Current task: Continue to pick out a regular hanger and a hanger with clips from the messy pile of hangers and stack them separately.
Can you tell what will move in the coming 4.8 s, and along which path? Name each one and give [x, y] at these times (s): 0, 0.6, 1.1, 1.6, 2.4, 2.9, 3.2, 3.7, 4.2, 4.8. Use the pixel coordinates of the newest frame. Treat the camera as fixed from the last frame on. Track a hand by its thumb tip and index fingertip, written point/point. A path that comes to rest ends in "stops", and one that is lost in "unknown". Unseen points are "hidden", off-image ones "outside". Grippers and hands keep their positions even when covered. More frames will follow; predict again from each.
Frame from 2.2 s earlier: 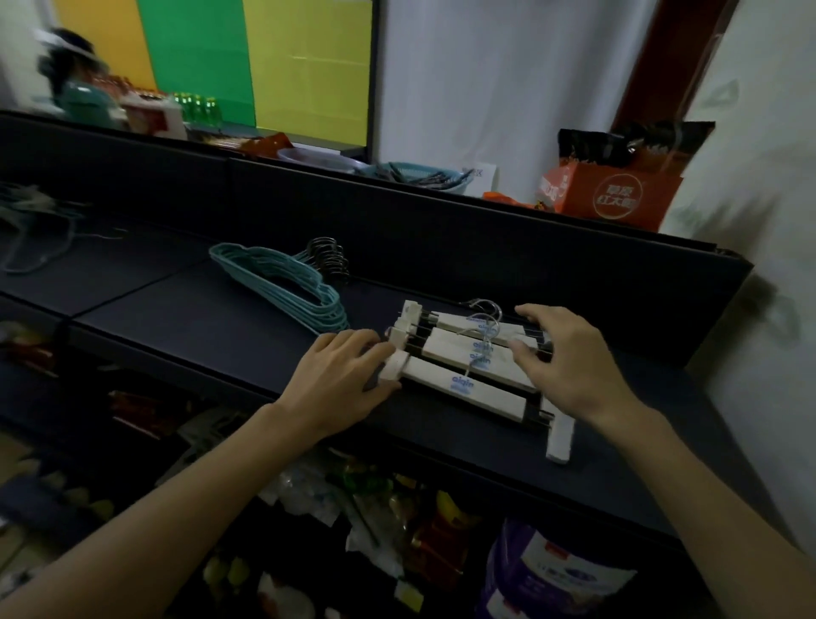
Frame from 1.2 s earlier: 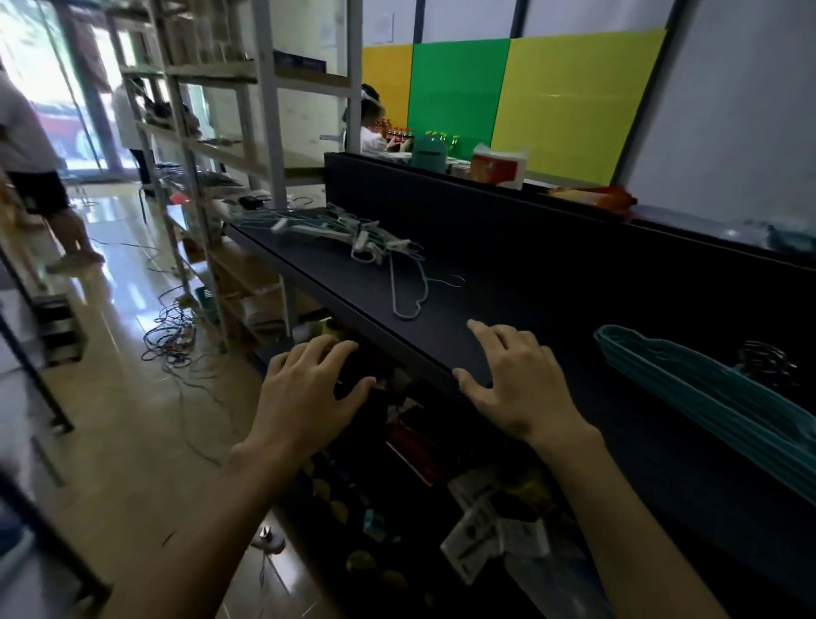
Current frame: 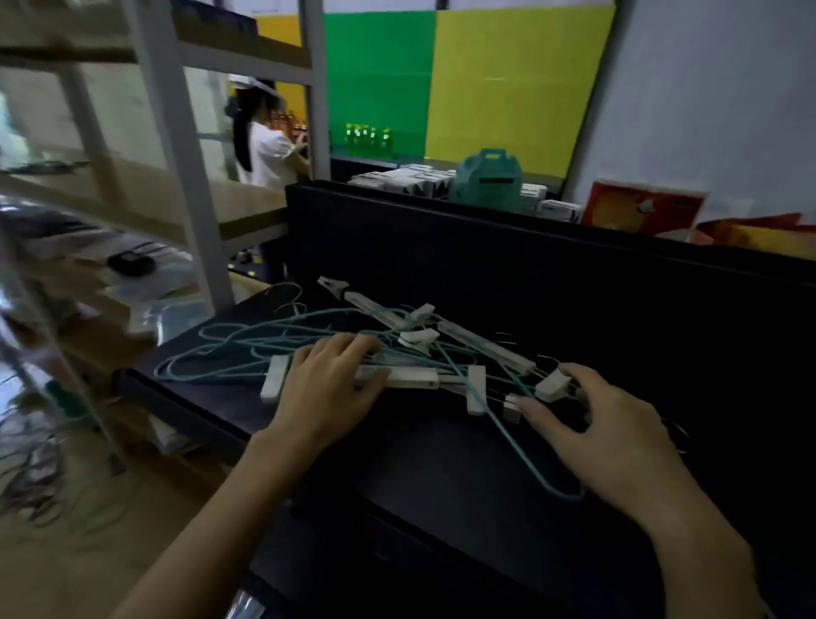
white clip hanger: [482, 345] [482, 345] [482, 345] [529, 334] [595, 344] [604, 344] [593, 363] [646, 382] outside outside
teal wire hanger: [478, 361] [478, 361] [508, 367] [575, 358] [685, 392] [656, 428] [599, 491] outside hidden hidden
left hand: [385, 372]/[376, 351] [401, 349]/[401, 328] [437, 329]/[427, 307] [484, 329]/[483, 302] [571, 341]/[586, 336] [568, 341]/[593, 327] [547, 363]/[578, 340] [598, 391]/[633, 368] outside outside
right hand: [518, 399]/[552, 357] [472, 405]/[528, 358] [512, 423]/[565, 362] [608, 435]/[659, 358] [748, 479]/[794, 406] [726, 578]/[795, 457] outside/[770, 533] outside unknown

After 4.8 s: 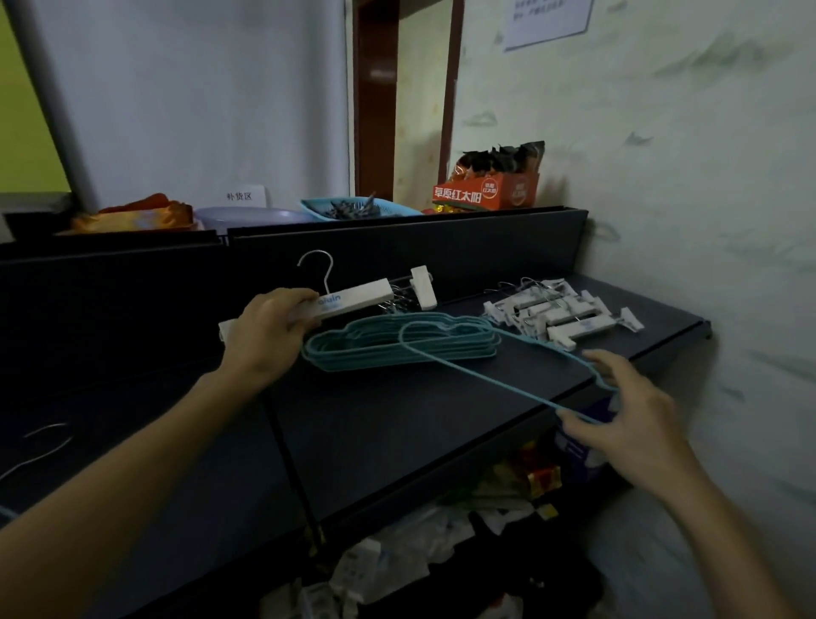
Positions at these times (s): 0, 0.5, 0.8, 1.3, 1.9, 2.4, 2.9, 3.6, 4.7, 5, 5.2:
white clip hanger: [330, 304] [328, 246] [351, 247] [374, 273] [297, 274] [236, 258] [228, 257] [240, 254] [511, 259] [558, 307] [569, 334]
teal wire hanger: [513, 361] [475, 284] [524, 279] [570, 270] [507, 258] [399, 284] [384, 311] [400, 331] [404, 325] stops
left hand: [314, 319]/[312, 292] [318, 257]/[312, 232] [348, 260]/[341, 237] [388, 286]/[376, 263] [313, 290]/[298, 263] [236, 270]/[222, 245] [217, 267]/[209, 242] [228, 264]/[222, 237] [549, 271]/[547, 244] [606, 303]/[600, 281] [615, 324]/[606, 303]
right hand: [557, 419]/[576, 354] [515, 313]/[526, 266] [564, 302]/[566, 253] [605, 292]/[619, 223] [504, 275]/[530, 204] [382, 296]/[325, 247] [339, 327]/[279, 296] [328, 346]/[295, 318] [637, 339]/[624, 308] [686, 319]/[680, 297] [682, 308]/[679, 289]

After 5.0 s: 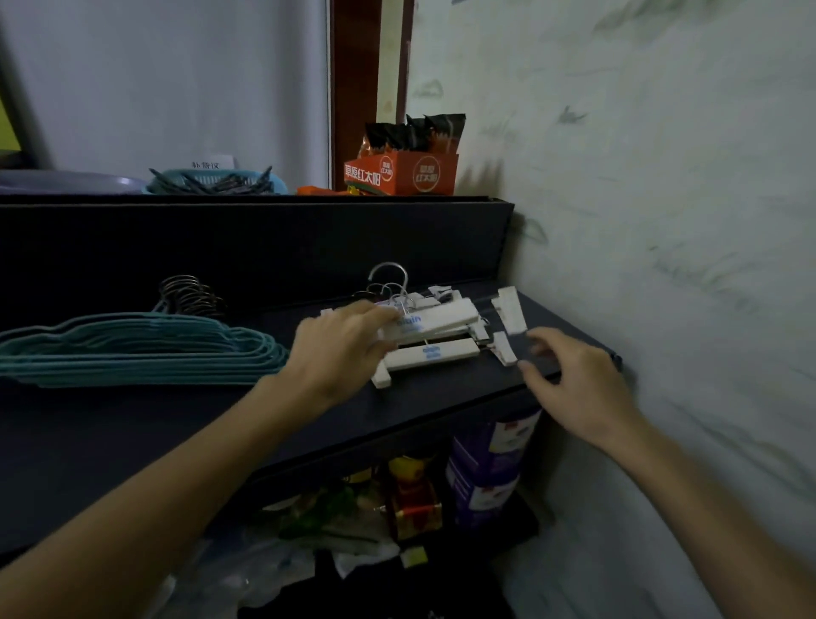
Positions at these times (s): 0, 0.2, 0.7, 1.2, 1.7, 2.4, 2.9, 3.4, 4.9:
white clip hanger: [411, 324] [436, 354] [439, 354] [443, 366] [422, 365] stops
left hand: [399, 333]/[404, 300] [431, 360]/[434, 329] [428, 388]/[432, 356] [436, 390]/[430, 364] [424, 389]/[391, 375] outside unknown
right hand: [520, 365]/[523, 332] [533, 347]/[538, 319] [504, 337]/[503, 308] [535, 344]/[528, 318] [494, 335]/[483, 299] outside outside outside outside

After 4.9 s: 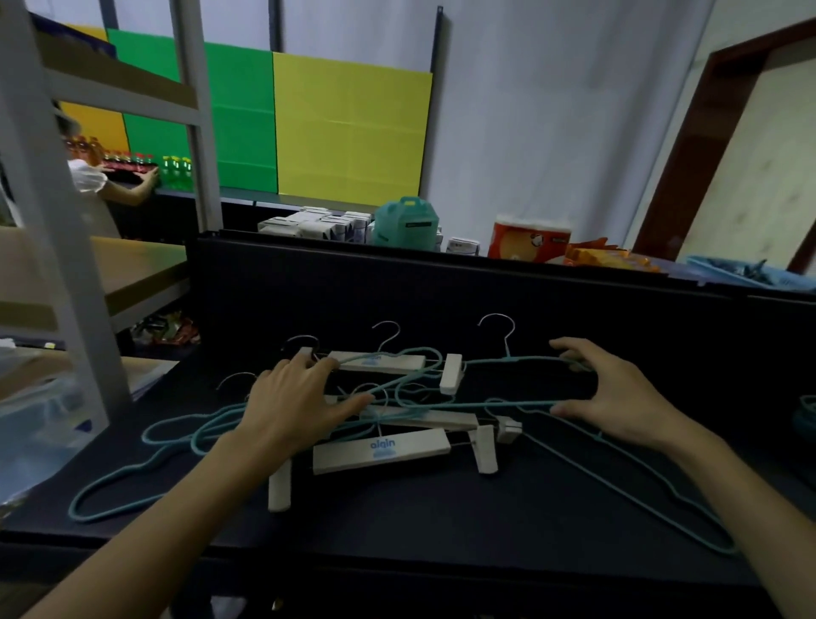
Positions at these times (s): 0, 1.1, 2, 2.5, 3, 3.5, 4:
teal wire hanger: [495, 383] [535, 410] [552, 403] [566, 402] [583, 444] [685, 501] outside
teal wire hanger: [325, 393] [401, 375] [436, 370] [451, 359] [464, 364] [474, 375] [557, 373]
white clip hanger: [376, 362] [419, 378] [432, 379] [443, 367] [458, 372] [471, 386] [483, 386]
left hand: [372, 393]/[336, 353] [436, 379]/[410, 341] [446, 416]/[433, 362] [467, 395]/[443, 350] [479, 399]/[456, 357] [508, 398]/[481, 348] [563, 415]/[544, 347]
right hand: [547, 415]/[546, 340] [591, 432]/[572, 371] [614, 426]/[599, 363] [639, 450]/[630, 392] [647, 502]/[641, 434] [786, 570]/[763, 478] outside

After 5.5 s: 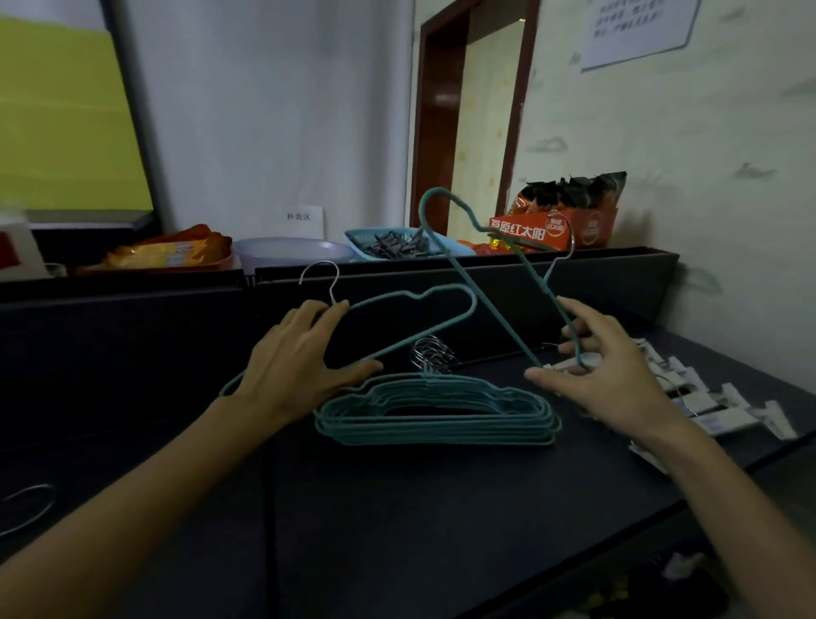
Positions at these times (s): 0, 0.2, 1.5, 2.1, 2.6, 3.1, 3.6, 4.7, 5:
teal wire hanger: [513, 287] [545, 275] [568, 304] [535, 315] [526, 326] [533, 315] [541, 303] [436, 373] [437, 394]
teal wire hanger: [351, 337] [386, 287] [433, 375] [425, 395] [427, 394] [449, 396] [467, 400] [467, 400] hidden
left hand: [379, 361]/[344, 300] [419, 298]/[374, 252] [443, 375]/[395, 334] [368, 406]/[318, 355] [379, 397]/[335, 337] [408, 409]/[367, 363] [516, 428]/[474, 364] [377, 411]/[370, 349] [364, 418]/[362, 355]
right hand: [528, 370]/[555, 297] [564, 355]/[588, 287] [597, 365]/[599, 307] [552, 380]/[558, 318] [544, 389]/[548, 326] [557, 390]/[562, 321] [549, 394]/[516, 337] [624, 355]/[634, 340] [602, 365]/[607, 350]

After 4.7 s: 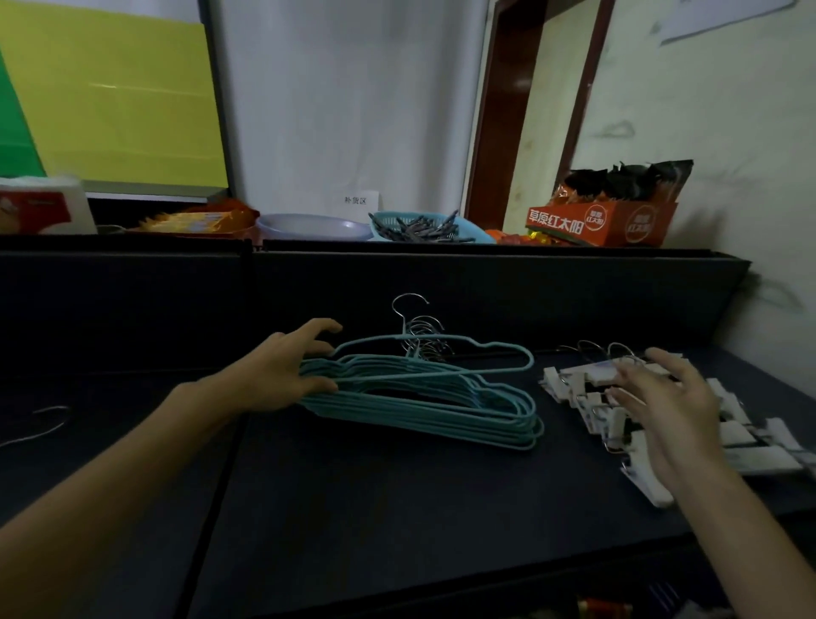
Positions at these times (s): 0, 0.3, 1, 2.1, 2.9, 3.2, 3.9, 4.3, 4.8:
teal wire hanger: [414, 357] [412, 379] [368, 372] stops
left hand: [338, 385]/[344, 324] [328, 390]/[339, 329] [272, 423]/[271, 363] outside outside outside outside outside outside
right hand: [620, 364]/[640, 349] [590, 371]/[602, 356] [377, 404]/[398, 350] outside outside outside outside outside outside

